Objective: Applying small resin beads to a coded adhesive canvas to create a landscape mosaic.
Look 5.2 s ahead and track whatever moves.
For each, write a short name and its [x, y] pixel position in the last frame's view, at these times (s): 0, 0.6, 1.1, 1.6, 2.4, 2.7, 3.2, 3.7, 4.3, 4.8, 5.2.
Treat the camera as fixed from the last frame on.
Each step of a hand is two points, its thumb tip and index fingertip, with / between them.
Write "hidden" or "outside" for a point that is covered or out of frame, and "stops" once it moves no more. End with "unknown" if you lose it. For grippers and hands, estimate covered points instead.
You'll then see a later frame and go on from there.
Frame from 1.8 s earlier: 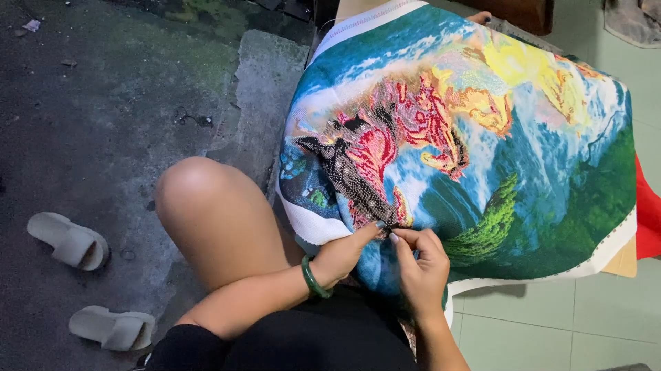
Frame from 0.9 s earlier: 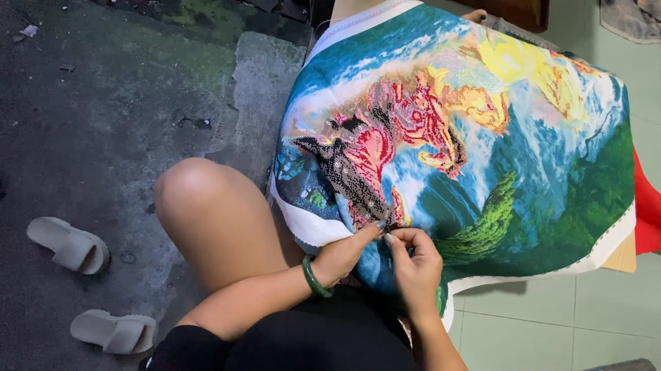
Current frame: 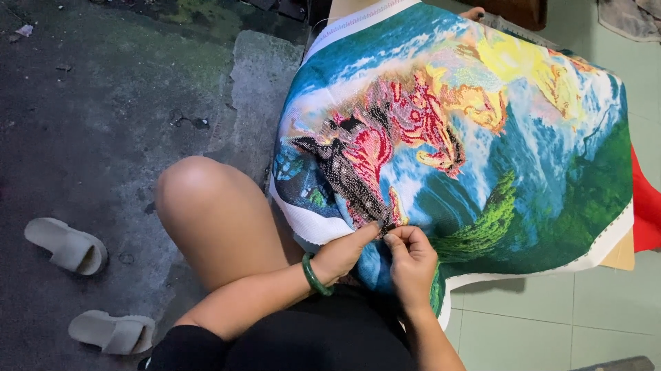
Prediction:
needle with black thread: [383, 232] [390, 224] [482, 281] [459, 256] [390, 228] stops
right hand: [391, 238]/[389, 236] [387, 224]/[401, 215] [546, 294]/[553, 294] [474, 258]/[476, 249] [397, 238]/[395, 232] stops

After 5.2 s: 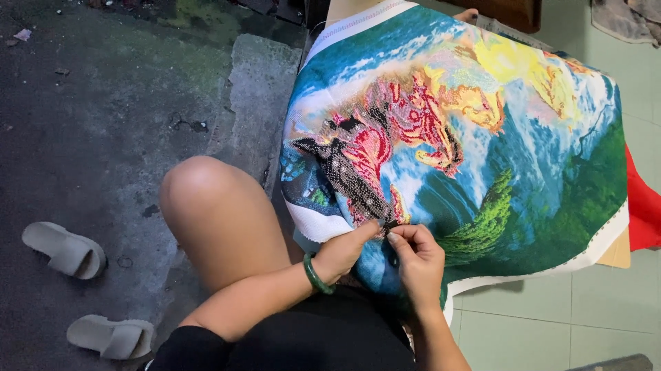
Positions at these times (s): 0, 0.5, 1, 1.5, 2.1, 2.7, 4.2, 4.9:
needle with black thread: [387, 231] [387, 230] [387, 229] [386, 230] [392, 226] [528, 324] [387, 229] [386, 229]
left hand: [373, 222]/[381, 223] [374, 223]/[385, 226] [376, 227]/[383, 227] [392, 215]/[377, 215] [388, 221]/[384, 216] [363, 220]/[365, 208] [369, 225]/[380, 234] [371, 225]/[380, 222]
right hand: [394, 237]/[391, 236] [393, 239]/[391, 235] [394, 237]/[391, 234] [388, 235]/[388, 234] [387, 227]/[413, 217] [553, 361]/[559, 359] [393, 239]/[391, 233] [391, 238]/[390, 233]

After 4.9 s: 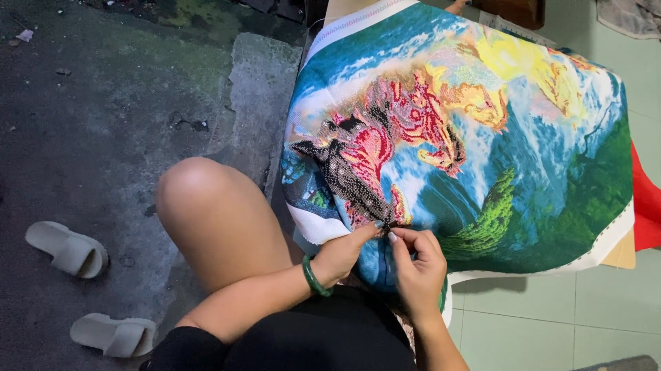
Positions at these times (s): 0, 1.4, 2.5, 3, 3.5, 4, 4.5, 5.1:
needle with black thread: [388, 230] [387, 234] [386, 231] [385, 229] [560, 297] [410, 255] [404, 244] [388, 234]
right hand: [394, 239]/[392, 234] [393, 238]/[391, 236] [393, 237]/[393, 236] [390, 223]/[383, 224] [654, 323]/[643, 319] [409, 257]/[428, 220] [407, 256]/[407, 245] [393, 243]/[392, 236]

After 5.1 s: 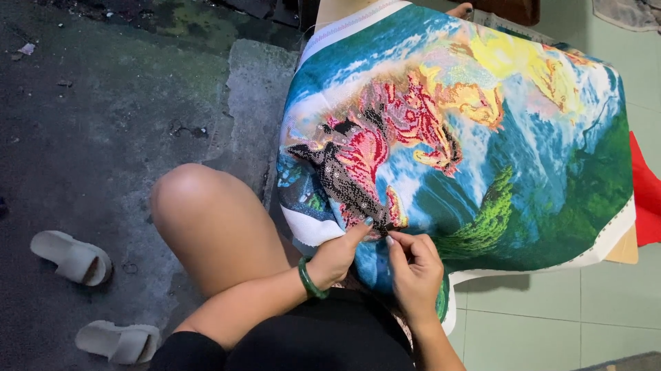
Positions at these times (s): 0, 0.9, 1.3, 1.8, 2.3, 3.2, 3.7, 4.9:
needle with black thread: [386, 234] [385, 236] [384, 234] [383, 232] [408, 239] [394, 246] [390, 233] [385, 235]
left hand: [365, 226]/[375, 229] [374, 227]/[385, 229] [374, 228]/[385, 229] [375, 227]/[386, 228] [368, 226]/[380, 230] [367, 222]/[378, 225] [366, 223]/[376, 226] [376, 226]/[390, 226]
right hand: [391, 242]/[390, 236] [391, 243]/[389, 239] [392, 239]/[389, 240] [391, 238]/[390, 235] [446, 253]/[442, 250] [371, 270]/[371, 251] [395, 242]/[394, 234] [391, 241]/[389, 240]

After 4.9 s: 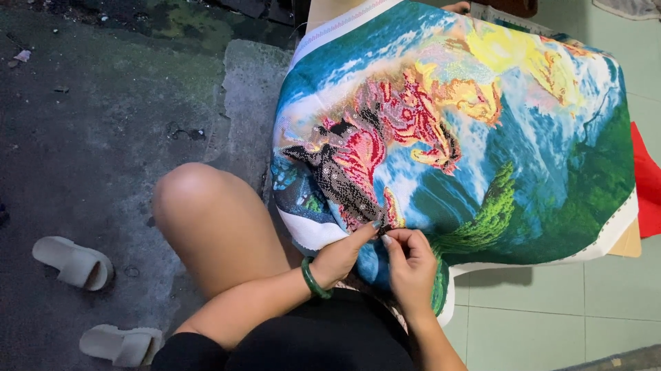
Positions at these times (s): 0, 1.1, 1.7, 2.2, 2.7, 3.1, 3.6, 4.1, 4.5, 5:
needle with black thread: [382, 234] [405, 231] [452, 250] [403, 243] [385, 233] [386, 232] [383, 234] [383, 233] [388, 229] [474, 274]
left hand: [373, 225]/[387, 225] [364, 226]/[374, 236] [362, 225]/[373, 231] [363, 226]/[374, 230] [364, 226]/[374, 226] [365, 225]/[375, 227] [372, 226]/[381, 222] [371, 227]/[382, 231] [372, 227]/[388, 222] [363, 225]/[370, 227]
right hand: [389, 240]/[387, 239] [427, 244]/[427, 247] [469, 245]/[479, 222] [407, 254]/[412, 241] [391, 244]/[388, 234] [392, 242]/[389, 234] [389, 240]/[387, 238] [391, 239]/[388, 237] [392, 234]/[407, 214] [533, 282]/[540, 284]

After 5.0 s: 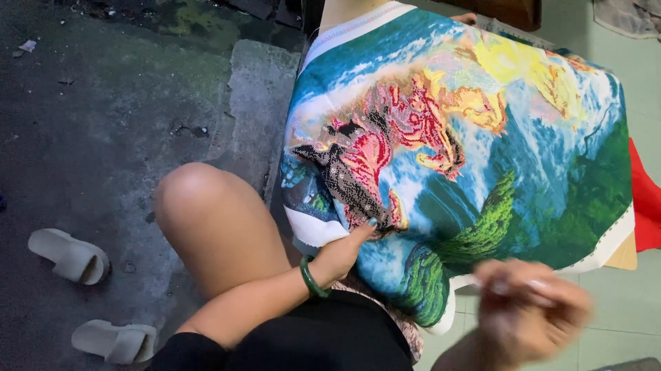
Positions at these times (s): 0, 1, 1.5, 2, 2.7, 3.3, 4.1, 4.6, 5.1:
needle with black thread: [480, 279] [399, 244] [392, 236] [391, 235] [387, 238] [386, 238] [494, 276] [409, 238] [399, 242]
left hand: [368, 227]/[375, 229] [367, 227]/[380, 230] [368, 226]/[378, 228] [370, 227]/[378, 223] [377, 230]/[388, 233] [376, 230]/[385, 239] [365, 229]/[374, 233] stops
right hand: [539, 289]/[547, 291] [398, 261]/[407, 244] [396, 247]/[395, 238] [395, 246]/[394, 237] [392, 245]/[391, 242] [393, 244]/[391, 243] [573, 288]/[569, 289] [416, 246]/[415, 231] [405, 250]/[403, 244]

